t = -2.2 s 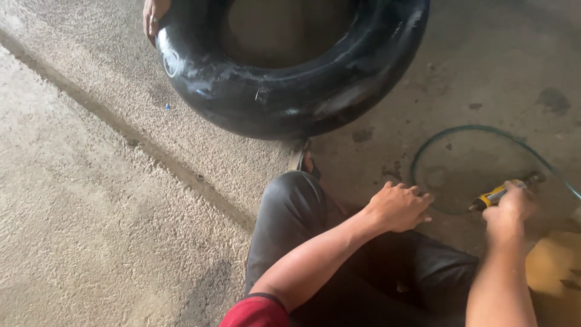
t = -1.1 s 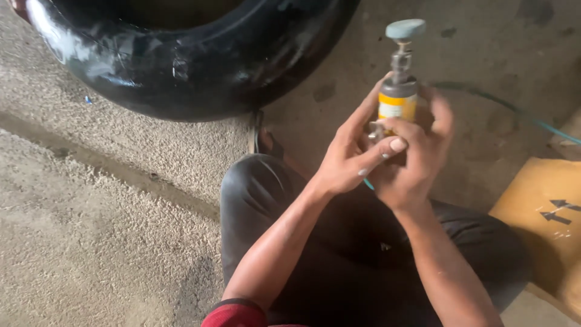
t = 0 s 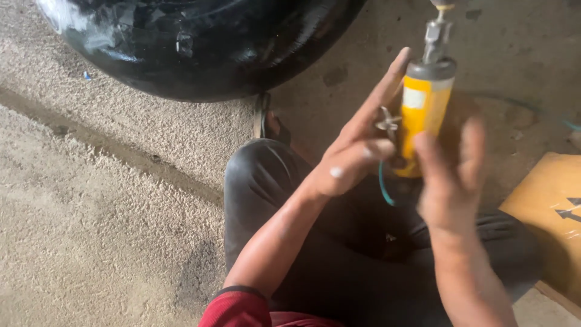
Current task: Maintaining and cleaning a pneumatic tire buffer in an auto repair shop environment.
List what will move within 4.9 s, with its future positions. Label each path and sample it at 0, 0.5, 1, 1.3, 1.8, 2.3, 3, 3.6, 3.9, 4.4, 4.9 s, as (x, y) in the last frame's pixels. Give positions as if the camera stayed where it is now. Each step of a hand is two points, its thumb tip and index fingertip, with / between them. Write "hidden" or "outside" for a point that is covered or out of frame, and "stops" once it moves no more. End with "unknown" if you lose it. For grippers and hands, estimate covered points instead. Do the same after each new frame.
yellow pneumatic tire buffer: (425, 104) (431, 112) (427, 139) (428, 159) (422, 144) (439, 159) (448, 174) (450, 163) (449, 154) (450, 155) (421, 138)
left hand: (369, 128)/(392, 71) (408, 157)/(419, 142) (405, 161)/(380, 142) (403, 162)/(370, 142) (404, 156)/(353, 149) (406, 171)/(405, 130) (415, 199)/(422, 157) (419, 193)/(425, 170) (416, 180)/(442, 175) (423, 184)/(431, 160) (392, 145)/(422, 114)
right hand: (410, 140)/(441, 107) (461, 154)/(436, 117) (449, 184)/(430, 160) (507, 180)/(458, 160) (469, 135)/(447, 127) (502, 140)/(460, 142) (506, 162)/(467, 167) (513, 155)/(473, 163) (516, 152)/(476, 159) (516, 152)/(478, 157) (457, 153)/(465, 145)

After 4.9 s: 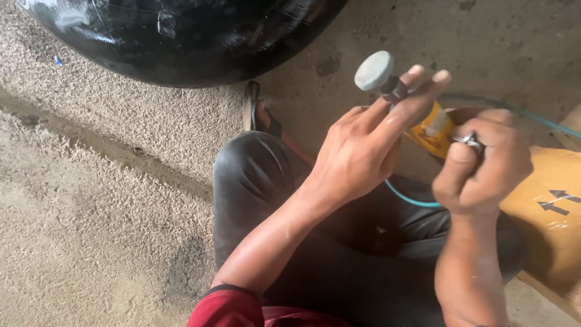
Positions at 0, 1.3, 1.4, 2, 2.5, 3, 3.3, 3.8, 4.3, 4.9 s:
yellow pneumatic tire buffer: (425, 123) (413, 138) (410, 138) (458, 108) (440, 118) (411, 130) (407, 116) (413, 135) (425, 144) (429, 154)
left hand: (394, 130)/(428, 96) (362, 141)/(412, 106) (364, 139)/(412, 108) (388, 154)/(438, 127) (379, 145)/(427, 121) (404, 140)/(399, 99) (394, 121)/(392, 88) (394, 133)/(400, 99) (399, 151)/(400, 120) (402, 163)/(402, 133)
right hand: (465, 138)/(471, 129) (485, 145)/(461, 130) (479, 147)/(458, 132) (518, 134)/(491, 119) unknown

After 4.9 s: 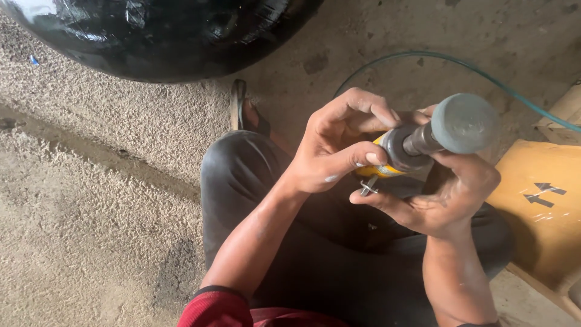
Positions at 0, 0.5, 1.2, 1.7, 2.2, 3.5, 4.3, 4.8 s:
yellow pneumatic tire buffer: (407, 147) (408, 145) (411, 137) (403, 124) (395, 112) (430, 157) (446, 188) (433, 167)
left hand: (382, 157)/(383, 128) (382, 154)/(382, 125) (386, 147)/(387, 121) (382, 132)/(391, 110) (375, 116)/(378, 88) (397, 173)/(392, 126) (403, 226)/(426, 168) (403, 203)/(414, 152)
right hand: (364, 198)/(414, 133) (359, 194)/(420, 123) (361, 193)/(420, 151) (362, 182)/(414, 131) (372, 166)/(442, 121) (444, 177)/(465, 155) (476, 207)/(470, 168) (452, 197)/(451, 142)

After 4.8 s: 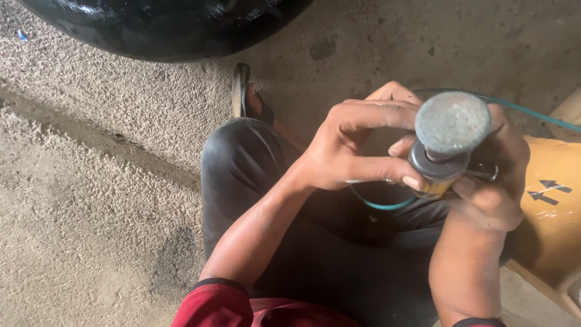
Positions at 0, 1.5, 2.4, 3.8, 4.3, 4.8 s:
yellow pneumatic tire buffer: (441, 154) (416, 121) (428, 119) (421, 114) (419, 112) (417, 110)
left hand: (410, 191)/(424, 139) (398, 125)/(415, 91) (405, 126)/(384, 42) (411, 120)/(384, 40) (413, 119)/(369, 31) (415, 124)/(388, 45)
right hand: (459, 185)/(460, 129) (421, 147)/(443, 134) (421, 146)/(461, 142) (415, 143)/(451, 138) (411, 137)/(448, 136) (407, 136)/(445, 132)

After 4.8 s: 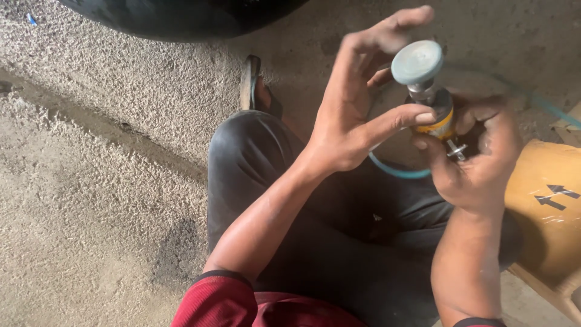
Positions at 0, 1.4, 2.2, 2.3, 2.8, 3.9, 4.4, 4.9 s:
yellow pneumatic tire buffer: (430, 109) (430, 116) (399, 79) (405, 82) (423, 92) (452, 88) (458, 89) (465, 86)
left hand: (429, 122)/(404, 42) (423, 140)/(431, 80) (397, 93)/(398, 49) (403, 94)/(402, 50) (366, 84)/(411, 42) (356, 72)/(447, 38) (366, 69)/(446, 39) (362, 72)/(450, 37)
right hand: (419, 135)/(458, 132) (513, 140)/(542, 100) (379, 142)/(399, 124) (378, 140)/(404, 120) (449, 105)/(418, 80) (505, 80)/(432, 55) (496, 76)/(420, 71) (504, 75)/(421, 90)

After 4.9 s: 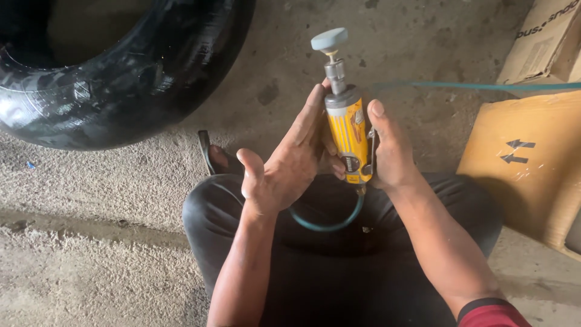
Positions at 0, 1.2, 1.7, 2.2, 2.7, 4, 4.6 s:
yellow pneumatic tire buffer: (347, 120) (347, 124) (348, 123) (342, 129) (326, 139) (334, 135) (334, 133)
left hand: (230, 155)/(322, 88) (240, 168)/(323, 94) (237, 171)/(323, 93) (283, 171)/(304, 98) (295, 144)/(280, 109) (290, 151)/(285, 108) (290, 156)/(286, 109)
right hand: (382, 97)/(329, 127) (383, 100)/(325, 115) (388, 99)/(332, 130) (378, 112)/(330, 126) (334, 163)/(339, 120) (337, 159)/(340, 128) (338, 158)/(341, 129)

